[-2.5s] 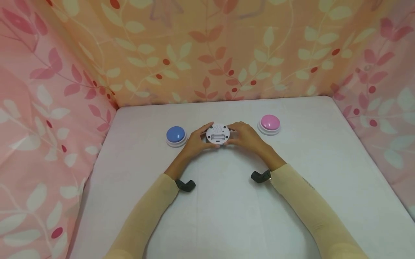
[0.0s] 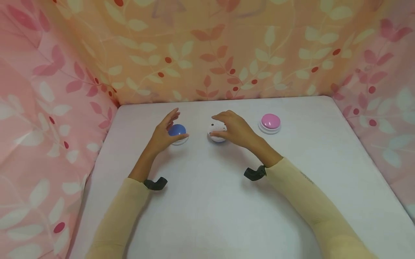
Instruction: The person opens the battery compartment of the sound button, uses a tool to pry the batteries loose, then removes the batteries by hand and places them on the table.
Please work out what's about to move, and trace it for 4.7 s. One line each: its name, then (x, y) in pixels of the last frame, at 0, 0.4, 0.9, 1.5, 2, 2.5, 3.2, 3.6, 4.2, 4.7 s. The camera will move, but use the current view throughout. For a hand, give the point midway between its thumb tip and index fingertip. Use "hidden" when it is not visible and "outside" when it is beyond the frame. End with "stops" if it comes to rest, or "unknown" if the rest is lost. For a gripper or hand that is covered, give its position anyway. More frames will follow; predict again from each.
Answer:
blue-topped round sound button: (178, 134) (178, 134) (178, 134) (176, 134) (176, 134) (182, 134) (196, 141) (200, 144) (205, 144) (209, 147)
left hand: (181, 122) (169, 128) (171, 134) (173, 134) (174, 135) (179, 134) (193, 142) (196, 145) (196, 141) (204, 150)
right hand: (210, 127) (190, 129) (181, 133) (180, 135) (179, 135) (184, 132) (200, 139) (205, 143) (212, 143) (217, 144)

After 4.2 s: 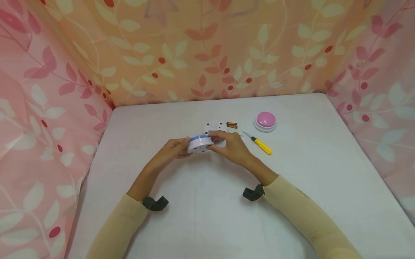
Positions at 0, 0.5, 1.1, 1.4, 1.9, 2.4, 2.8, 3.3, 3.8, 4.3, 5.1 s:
blue-topped round sound button: (200, 144) (205, 147) (207, 147) (209, 149) (213, 155) stops
small white battery cover: hidden (207, 151) (208, 151) (210, 154) (215, 158) (216, 159) (216, 158) (215, 160) stops
left hand: (192, 141) (199, 150) (200, 149) (204, 151) (211, 156) (214, 158) stops
right hand: (207, 142) (213, 144) (215, 151) (217, 156) (223, 162) (223, 165) (223, 164) (222, 168) (228, 160) (218, 161) (216, 166)

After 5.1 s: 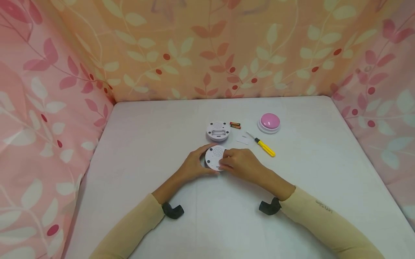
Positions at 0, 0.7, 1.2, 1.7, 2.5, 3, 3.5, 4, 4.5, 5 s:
small white battery cover: (216, 162) (215, 162) (214, 162) (214, 162) (214, 161) (213, 160) (214, 158) (214, 156) (216, 153) (224, 147)
right hand: (219, 167) (219, 166) (218, 166) (220, 166) (217, 166) (218, 164) (218, 161) (217, 161) (218, 158) (227, 147)

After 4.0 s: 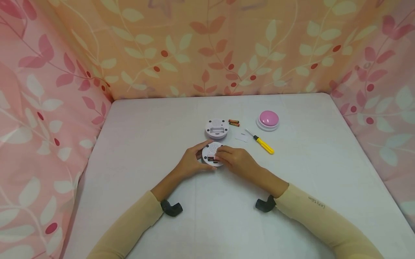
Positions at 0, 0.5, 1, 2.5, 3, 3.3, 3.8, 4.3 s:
small white battery cover: (213, 154) (215, 151) (223, 145) (239, 143) stops
right hand: (215, 159) (216, 156) (226, 145) (243, 143) (258, 135) (261, 138) (261, 142) (258, 138)

